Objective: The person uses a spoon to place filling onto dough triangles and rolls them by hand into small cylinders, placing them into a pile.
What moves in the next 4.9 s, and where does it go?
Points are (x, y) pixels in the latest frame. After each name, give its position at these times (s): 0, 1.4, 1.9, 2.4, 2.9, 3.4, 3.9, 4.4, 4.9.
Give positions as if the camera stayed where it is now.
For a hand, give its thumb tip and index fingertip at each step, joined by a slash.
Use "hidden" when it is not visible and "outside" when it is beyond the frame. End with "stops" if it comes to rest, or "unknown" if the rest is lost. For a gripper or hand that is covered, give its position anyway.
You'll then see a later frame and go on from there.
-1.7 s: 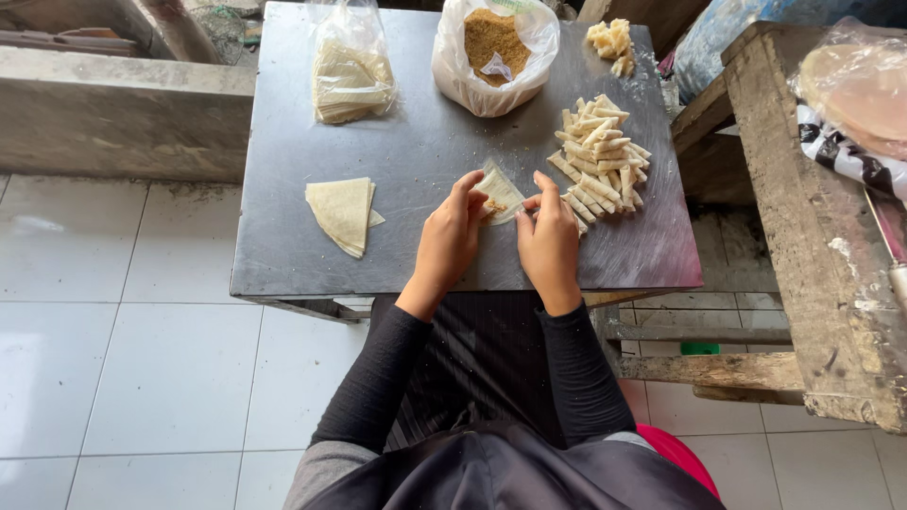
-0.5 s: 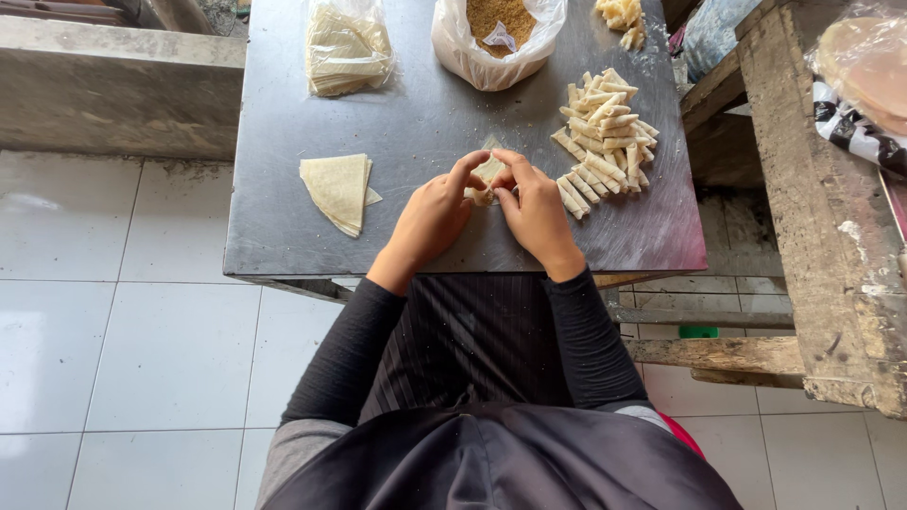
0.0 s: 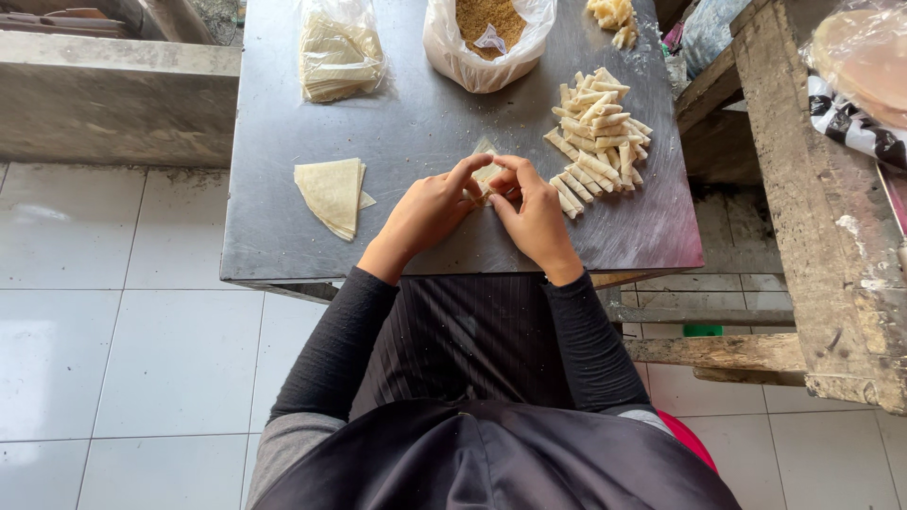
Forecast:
filled dough wrapper roll: (485, 184) (491, 226) (494, 231) (495, 233) (501, 236) (497, 238) (499, 237) (492, 224) (494, 200)
left hand: (477, 202)/(486, 157) (486, 239)/(472, 194) (485, 253)/(486, 211) (493, 241)/(472, 198) (488, 244)/(493, 216) (484, 242)/(486, 220) (485, 234)/(490, 212) (485, 210)/(465, 170) (455, 184)/(436, 153)
right hand: (491, 195)/(496, 158) (491, 236)/(489, 191) (499, 248)/(506, 214) (497, 238)/(507, 197) (502, 242)/(510, 213) (503, 245)/(512, 204) (502, 238)/(518, 198) (493, 210)/(523, 171) (506, 201)/(508, 172)

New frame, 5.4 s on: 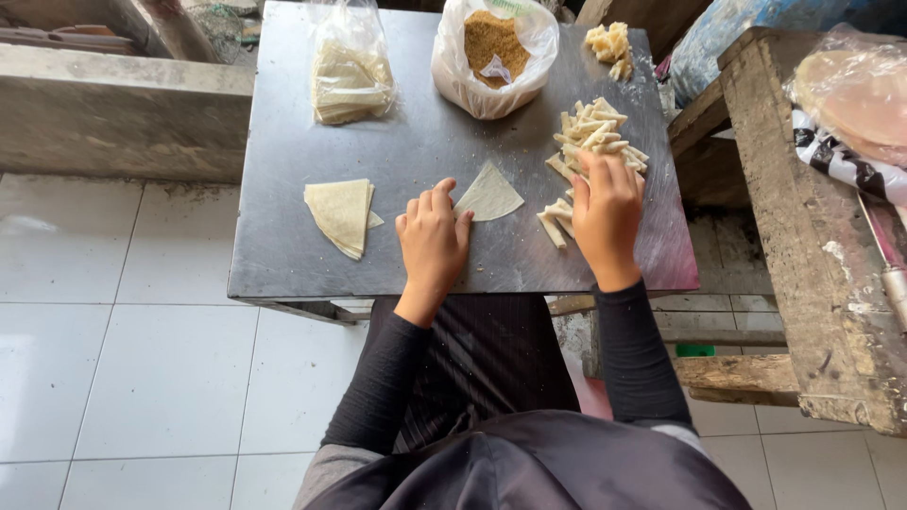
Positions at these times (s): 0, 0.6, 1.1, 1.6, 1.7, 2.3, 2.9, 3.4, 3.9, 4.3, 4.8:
small plastic spoon: (495, 68) (493, 70) (509, 41) (518, 37) (525, 38) (501, 188) (512, 142) (521, 109) (526, 68) (529, 41) (498, 185)
right hand: (571, 177)/(578, 152) (511, 60)/(507, 42) (534, 33)/(530, 36) (535, 34)/(540, 36) (537, 44)/(547, 48) (522, 183)/(520, 162) (511, 185)/(506, 178) (542, 95)/(536, 81) unknown

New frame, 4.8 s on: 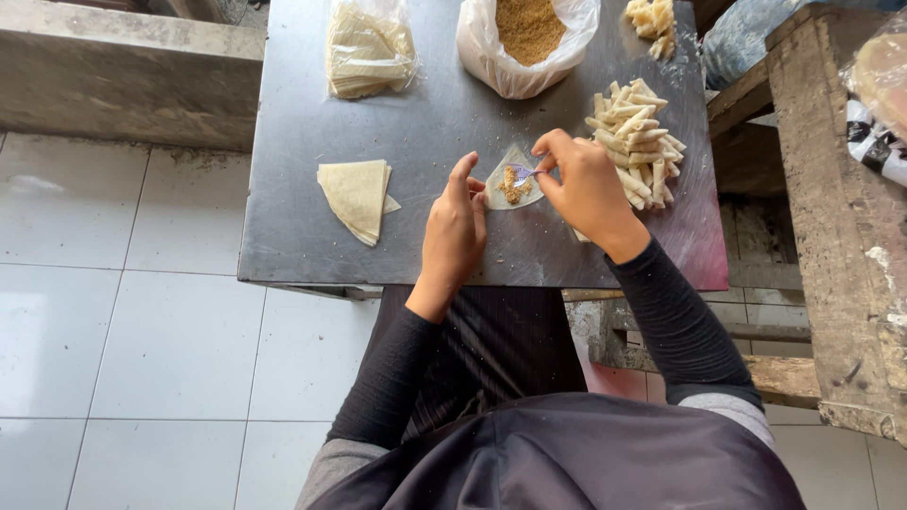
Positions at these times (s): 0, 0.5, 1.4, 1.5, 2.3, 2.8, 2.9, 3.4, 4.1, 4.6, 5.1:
small plastic spoon: (519, 174) (518, 184) (524, 38) stops
left hand: (481, 197)/(469, 156) (470, 204)/(473, 157) (492, 209)/(500, 164) (493, 210)/(501, 166) (501, 205)/(518, 165) (498, 201)/(524, 163) (499, 200)/(524, 162) (502, 198)/(525, 158) (501, 186)/(510, 137) (518, 175)/(489, 137) (505, 170)/(504, 128)
right hand: (541, 169)/(541, 152) (535, 173)/(533, 176) (546, 75)/(552, 32) (560, 92)/(564, 51) (546, 189)/(553, 152) (547, 192)/(558, 151) (546, 188)/(554, 150) (525, 194)/(538, 153) (517, 205)/(538, 147) (508, 176)/(515, 138) (515, 175)/(523, 132)

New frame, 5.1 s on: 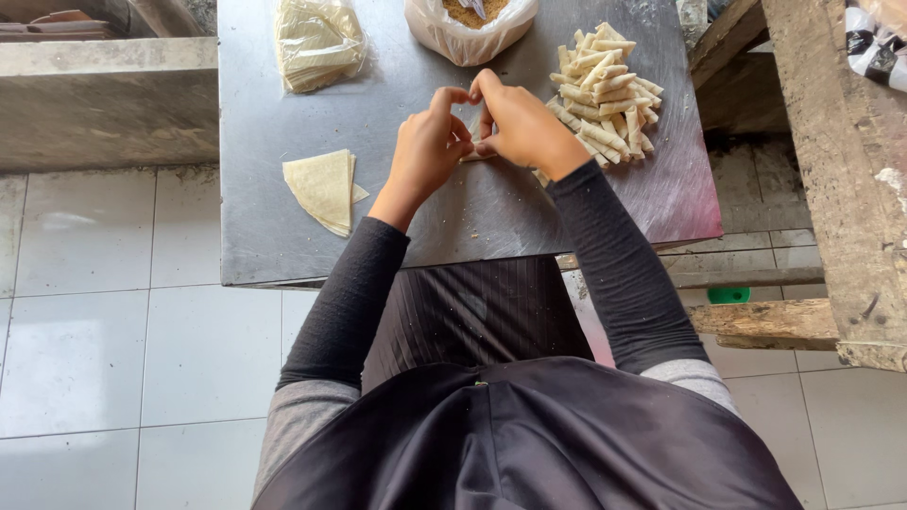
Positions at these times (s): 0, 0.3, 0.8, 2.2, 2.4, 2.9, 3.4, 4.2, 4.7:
filled dough wrapper roll: (497, 229) (497, 229) (497, 229) (497, 229) (497, 229) (497, 229) (495, 244) (538, 199) (540, 199)
triangular dough wrapper: (475, 139) (478, 137) (480, 133) (480, 141) (477, 146) (480, 133) (485, 112) (583, 166) (580, 169)
small dough roll: hidden hidden hidden (535, 194) (535, 194) (535, 194) (535, 194) (535, 194) (553, 181)
left hand: (469, 142)/(460, 98) (472, 151)/(470, 113) (480, 142)/(450, 105) (470, 147)/(460, 120) (469, 149)/(464, 125) (461, 106)/(448, 59) (488, 238)/(498, 204) (563, 155)/(573, 98) (542, 205)/(562, 164)
right hand: (479, 145)/(479, 100) (487, 149)/(487, 103) (485, 144)/(491, 86) (487, 143)/(496, 106) (486, 147)/(490, 109) (480, 119)/(492, 81) (501, 116)/(499, 92) (644, 132)/(658, 110) (603, 167)/(620, 137)

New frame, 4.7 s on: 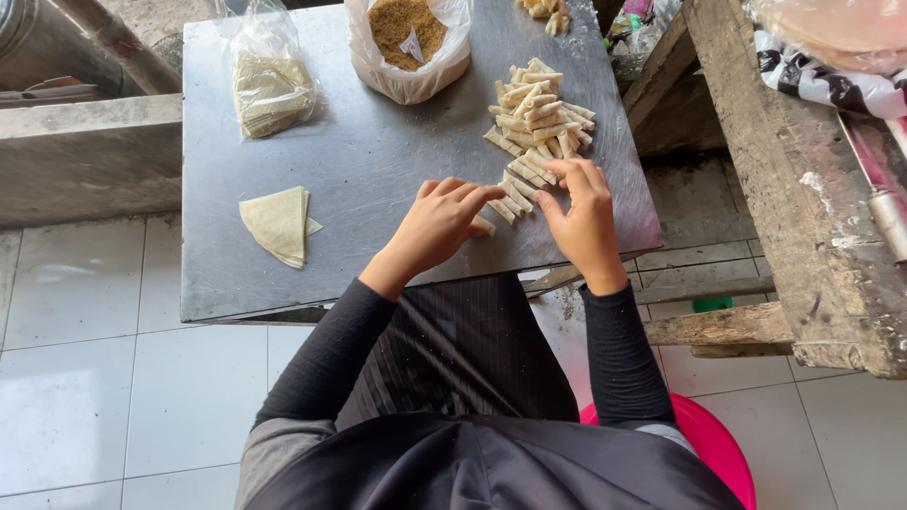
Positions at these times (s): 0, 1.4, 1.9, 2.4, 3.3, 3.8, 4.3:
triangular dough wrapper: (516, 195) (529, 213) stops
stack of dough triangles: (278, 222) (278, 222) (278, 222) (278, 222) (278, 222) (278, 222) (256, 210)
small dough roll: (502, 208) (519, 226) stops
left hand: (486, 231)/(499, 192) (147, 491)/(107, 489) (292, 379)/(292, 360) (335, 303)/(375, 284) (387, 278)/(413, 264) (308, 305)/(243, 305) (251, 227)/(219, 195)
right hand: (536, 193)/(545, 164) (531, 260)/(537, 241) (400, 353)/(371, 360) (488, 276)/(486, 269) (397, 307)/(395, 297) (467, 273)/(462, 276) (531, 313)/(531, 298)

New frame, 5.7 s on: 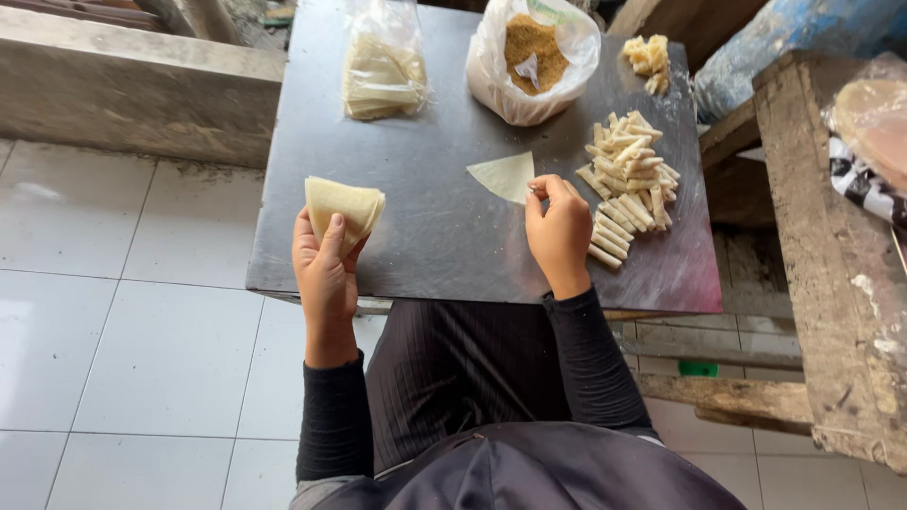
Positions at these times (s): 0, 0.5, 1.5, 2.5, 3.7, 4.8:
stack of dough triangles: (343, 213) (389, 214) (489, 239) (466, 273) (480, 281) (483, 275)
triangular dough wrapper: (506, 176) (516, 199) (529, 192) (514, 196) stops
left hand: (336, 217)/(330, 197) (379, 223)/(372, 201) (479, 248)/(473, 224) (450, 287)/(449, 253) (449, 279)/(467, 255) (473, 298)/(465, 255)
right hand: (534, 194)/(533, 183) (550, 212)/(540, 195) (638, 243)/(662, 225) (526, 227)/(520, 196) (485, 316)/(476, 294) (480, 335)/(488, 279)

